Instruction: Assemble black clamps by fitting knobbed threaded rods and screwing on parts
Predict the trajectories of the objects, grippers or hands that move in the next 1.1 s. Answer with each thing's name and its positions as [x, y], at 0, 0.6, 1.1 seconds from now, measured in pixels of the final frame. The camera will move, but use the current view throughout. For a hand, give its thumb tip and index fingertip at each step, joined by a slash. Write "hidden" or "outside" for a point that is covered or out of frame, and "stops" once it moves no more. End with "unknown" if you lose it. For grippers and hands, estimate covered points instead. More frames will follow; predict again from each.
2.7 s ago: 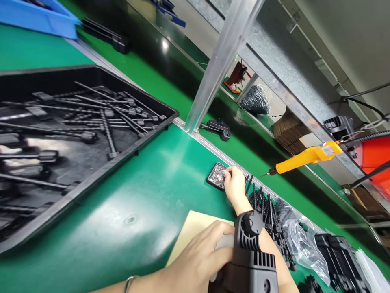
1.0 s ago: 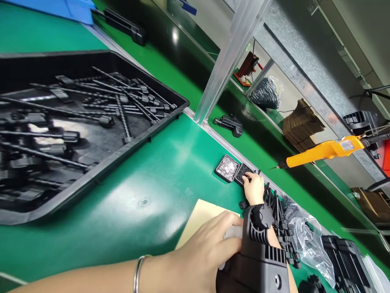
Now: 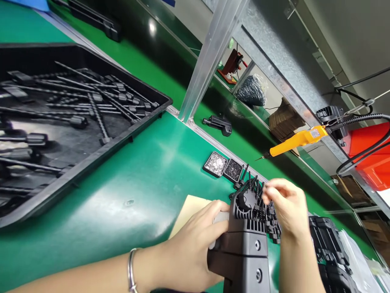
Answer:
black plastic clamp with knob: [244, 244] [243, 254] [241, 243]
left hand: [225, 260]/[236, 243] [223, 256]/[242, 238] [222, 254]/[242, 238]
right hand: [262, 186]/[263, 188] [262, 250]/[261, 262] [249, 241]/[258, 256]

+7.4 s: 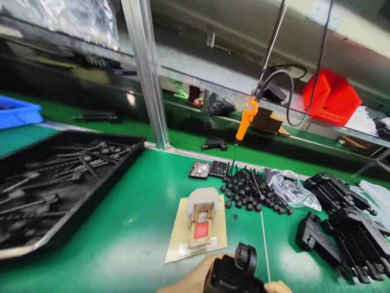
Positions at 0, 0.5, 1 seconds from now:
left hand: outside/[248, 279] outside/[241, 270] outside/[241, 268]

